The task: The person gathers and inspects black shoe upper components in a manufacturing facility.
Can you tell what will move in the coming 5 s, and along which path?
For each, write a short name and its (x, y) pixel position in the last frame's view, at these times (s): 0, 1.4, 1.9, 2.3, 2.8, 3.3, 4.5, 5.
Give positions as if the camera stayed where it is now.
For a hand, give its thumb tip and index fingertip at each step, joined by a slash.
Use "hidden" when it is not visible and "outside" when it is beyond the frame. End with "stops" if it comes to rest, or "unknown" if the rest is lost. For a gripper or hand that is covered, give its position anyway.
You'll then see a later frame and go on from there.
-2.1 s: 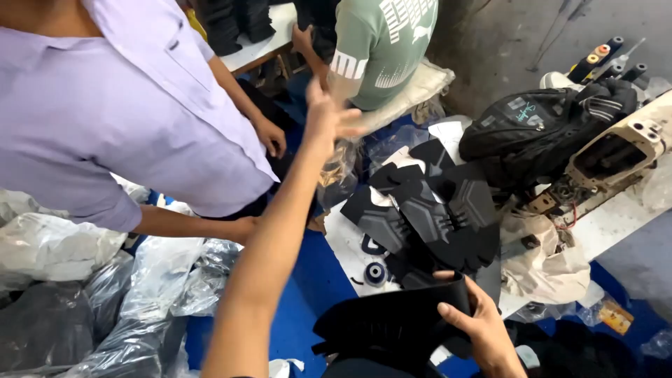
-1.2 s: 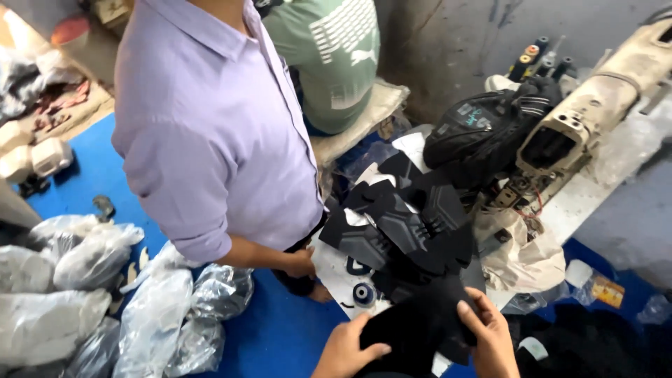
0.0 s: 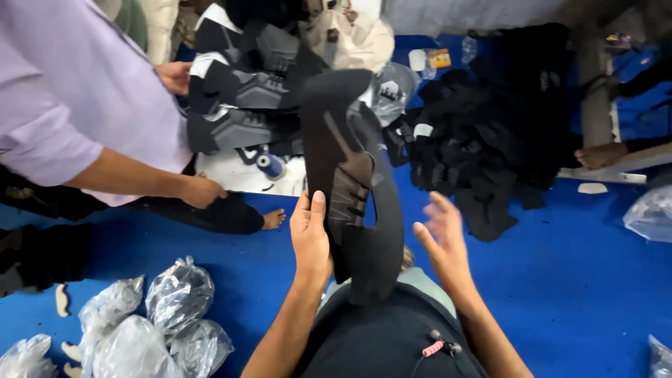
black shoe upper with grey arrow overlays: (355, 187) (623, 189) (461, 151) (393, 135) (399, 139) (410, 139) stops
left hand: (319, 193)/(330, 185) (581, 194)/(570, 183) (432, 195)/(410, 167) (370, 183)/(334, 140) (382, 191)/(369, 152) (398, 201)/(381, 160) (393, 202)/(372, 154) (393, 203)/(367, 153)
right hand: (415, 228)/(433, 197) (638, 249)/(654, 220) (495, 198)/(506, 172) (430, 176)/(439, 149) (438, 173)/(442, 150) (451, 174)/(454, 150) (459, 170)/(454, 156) (460, 171)/(455, 158)

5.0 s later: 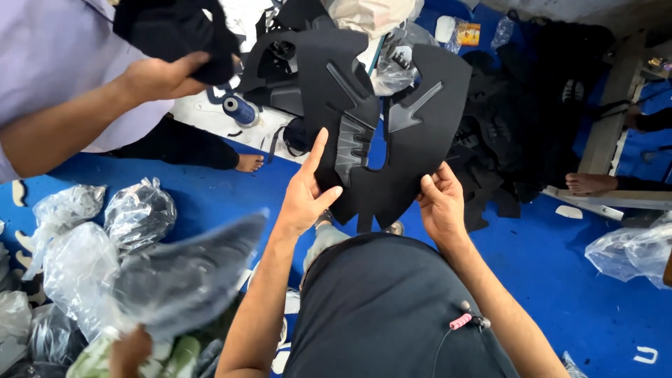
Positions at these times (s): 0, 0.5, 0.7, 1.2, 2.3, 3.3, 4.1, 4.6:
black shoe upper with grey arrow overlays: (378, 131) (375, 137) (373, 139) (366, 141) (357, 143) (359, 138) (361, 138) (370, 139)
left hand: (340, 194)/(325, 131) (339, 173)/(319, 135) (341, 173)/(316, 136) (345, 176)/(331, 140) (334, 182)/(318, 145) (336, 176)/(321, 140) (336, 178)/(323, 141) (341, 180)/(330, 142)
right hand: (424, 175)/(424, 160) (418, 180)/(419, 160) (414, 181)/(415, 164) (391, 202)/(398, 167) (387, 202)/(392, 171) (390, 197)/(395, 166) (392, 199)/(397, 170) (396, 201)/(401, 172)

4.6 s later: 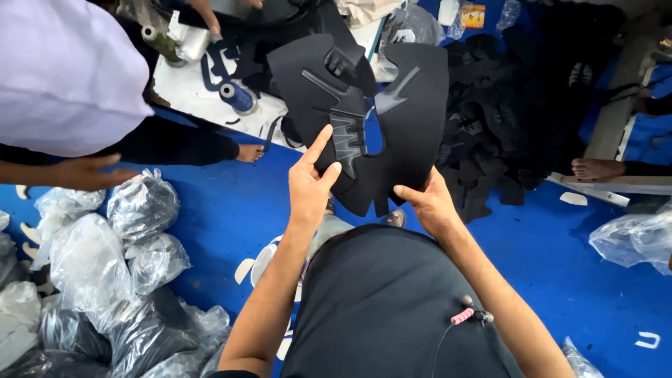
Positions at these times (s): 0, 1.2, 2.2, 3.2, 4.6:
black shoe upper with grey arrow overlays: (370, 126) (482, 215) (482, 239) (440, 169) outside
left hand: (341, 168)/(328, 129) (471, 213)/(476, 206) (488, 253)/(488, 242) (444, 190)/(448, 187) outside
right hand: (396, 189)/(402, 159) (500, 364)/(495, 361) (556, 275)/(548, 273) (490, 135)/(487, 135) outside

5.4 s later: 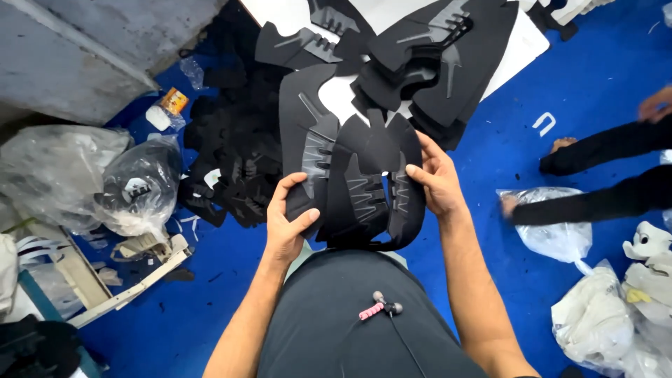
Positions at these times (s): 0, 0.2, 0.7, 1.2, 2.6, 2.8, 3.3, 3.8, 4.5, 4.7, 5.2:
black shoe upper with grey arrow overlays: (317, 142) (315, 140) (303, 128) (283, 132) (289, 118) (291, 120) (319, 110) (330, 117) (344, 105) (344, 102) (351, 104)
bunch of black shoe uppers with zigzag overlays: (373, 184) (371, 181) (353, 176) (332, 180) (330, 195) (329, 188) (334, 192) (331, 191) (328, 184) (328, 180) (339, 184)
left hand: (318, 214)/(304, 178) (309, 207)/(298, 172) (312, 200)/(295, 165) (293, 205)/(274, 173) (291, 204)/(281, 170) (295, 199)/(284, 167) (291, 192)/(291, 165) (292, 185)/(296, 162) (298, 181)/(294, 155) (302, 168)/(262, 134) (321, 183)/(313, 144)
right hand: (406, 170)/(407, 131) (404, 165)/(406, 126) (392, 153)/(389, 127) (375, 164)/(370, 126) (373, 168)/(338, 174) (370, 164)/(334, 177) (372, 161)/(336, 175) (365, 163)/(335, 176) (362, 161)/(333, 173) (359, 155)/(326, 165) (360, 153)/(334, 161)

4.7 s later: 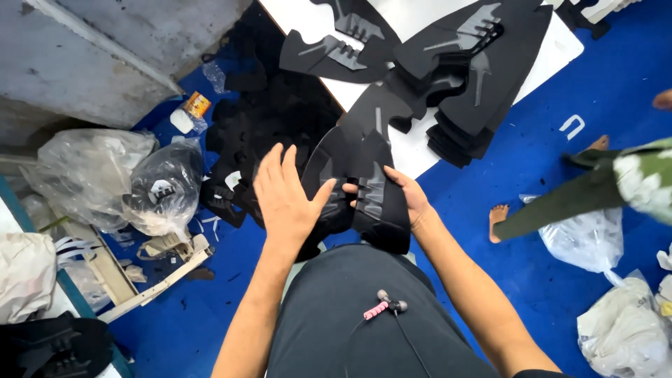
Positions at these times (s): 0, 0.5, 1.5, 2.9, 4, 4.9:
black shoe upper with grey arrow overlays: (373, 113) (378, 114) (391, 110) (341, 108) (358, 209) (339, 237)
bunch of black shoe uppers with zigzag overlays: (355, 191) (364, 194) (363, 188) (318, 188) (262, 206) (263, 201)
left hand: (332, 182)/(294, 148) (349, 196)/(343, 157) (314, 220)/(299, 184) (299, 219)/(279, 191) (255, 218)/(244, 201) (262, 214)/(250, 196)
right hand: (386, 166)/(353, 176) (387, 163)/(360, 171) (405, 159)/(369, 167) (356, 137)/(326, 141) (283, 209)/(289, 200) (295, 206)/(296, 197)

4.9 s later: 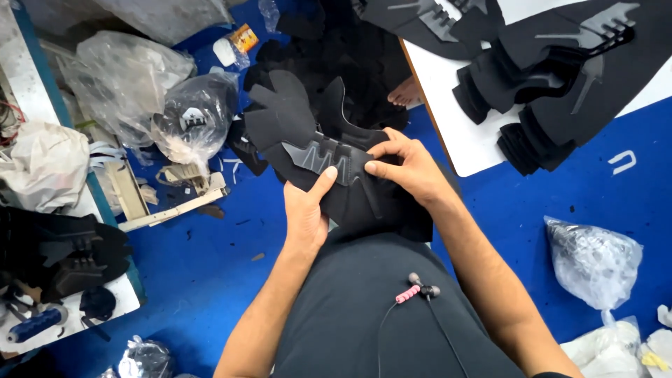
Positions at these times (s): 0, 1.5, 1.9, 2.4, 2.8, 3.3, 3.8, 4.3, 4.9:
black shoe upper with grey arrow overlays: (404, 215) (419, 170) (407, 214) (429, 200) (410, 213) (391, 156) (411, 156) (357, 156) (399, 144)
bunch of black shoe uppers with zigzag overlays: (334, 158) (336, 170) (335, 170) (333, 169) (328, 163) (322, 159) (312, 155) (314, 149) (317, 142)
left hand: (332, 171)/(320, 150) (316, 176)/(315, 154) (307, 178)/(312, 153) (295, 173)/(309, 147) (324, 178)/(319, 159) (317, 177)/(311, 155) (315, 179)/(310, 162) (356, 216)/(388, 193) (305, 175)/(299, 152)
right hand: (366, 172)/(367, 163) (377, 187)/(378, 175) (376, 189)/(379, 178) (376, 184)/(376, 179) (380, 165)/(370, 168) (396, 159)/(385, 164) (427, 145)/(418, 132) (397, 162)/(382, 149) (404, 142)/(400, 125)

